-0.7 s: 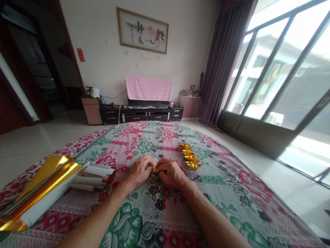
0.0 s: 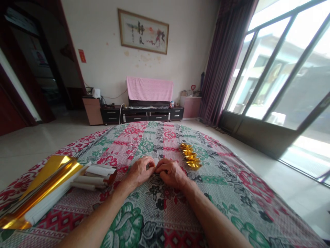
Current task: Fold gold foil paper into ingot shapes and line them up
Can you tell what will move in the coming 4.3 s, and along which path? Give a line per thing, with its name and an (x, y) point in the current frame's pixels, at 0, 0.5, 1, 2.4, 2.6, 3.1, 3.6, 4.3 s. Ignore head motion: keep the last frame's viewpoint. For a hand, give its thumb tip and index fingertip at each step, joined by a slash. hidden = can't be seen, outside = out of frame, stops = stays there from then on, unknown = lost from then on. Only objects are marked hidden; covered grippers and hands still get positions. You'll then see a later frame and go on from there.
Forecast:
small folded gold foil piece: (155, 169) (153, 169) (157, 165) (155, 162) stops
left hand: (153, 166)/(154, 168) (148, 165)/(154, 164) (154, 168)/(157, 170) (150, 165)/(153, 167) (147, 167)/(153, 168) stops
right hand: (163, 172)/(154, 175) (163, 172)/(154, 175) (166, 165)/(159, 165) (159, 170)/(155, 171) (158, 171)/(155, 173) (156, 169)/(154, 173) (156, 170)/(153, 171) (155, 165)/(155, 168)

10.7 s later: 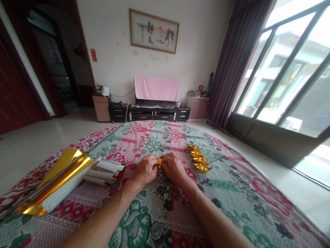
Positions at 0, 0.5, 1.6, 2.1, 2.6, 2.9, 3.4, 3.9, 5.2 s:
right hand: (164, 164)/(162, 166) (162, 165)/(161, 167) (165, 163)/(160, 165) (171, 161)/(164, 160) (167, 163)/(162, 161) (167, 162)/(163, 160) (167, 159)/(165, 156) (170, 160)/(165, 157) (164, 173)/(163, 169)

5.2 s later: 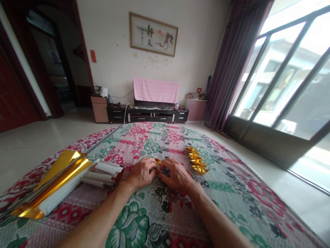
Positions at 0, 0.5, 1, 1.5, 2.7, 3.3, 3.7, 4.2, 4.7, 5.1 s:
right hand: (162, 175)/(161, 170) (162, 174)/(157, 172) (161, 170)/(159, 172) (164, 168)/(160, 169) stops

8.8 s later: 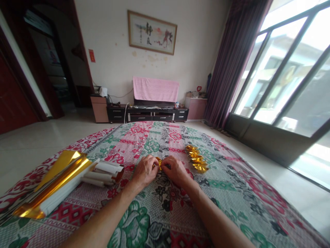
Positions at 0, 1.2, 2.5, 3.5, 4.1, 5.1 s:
left hand: (156, 166)/(158, 166) (156, 166)/(158, 168) (156, 164)/(159, 161) (150, 162)/(157, 154) (153, 165)/(156, 164) (155, 169)/(158, 172)

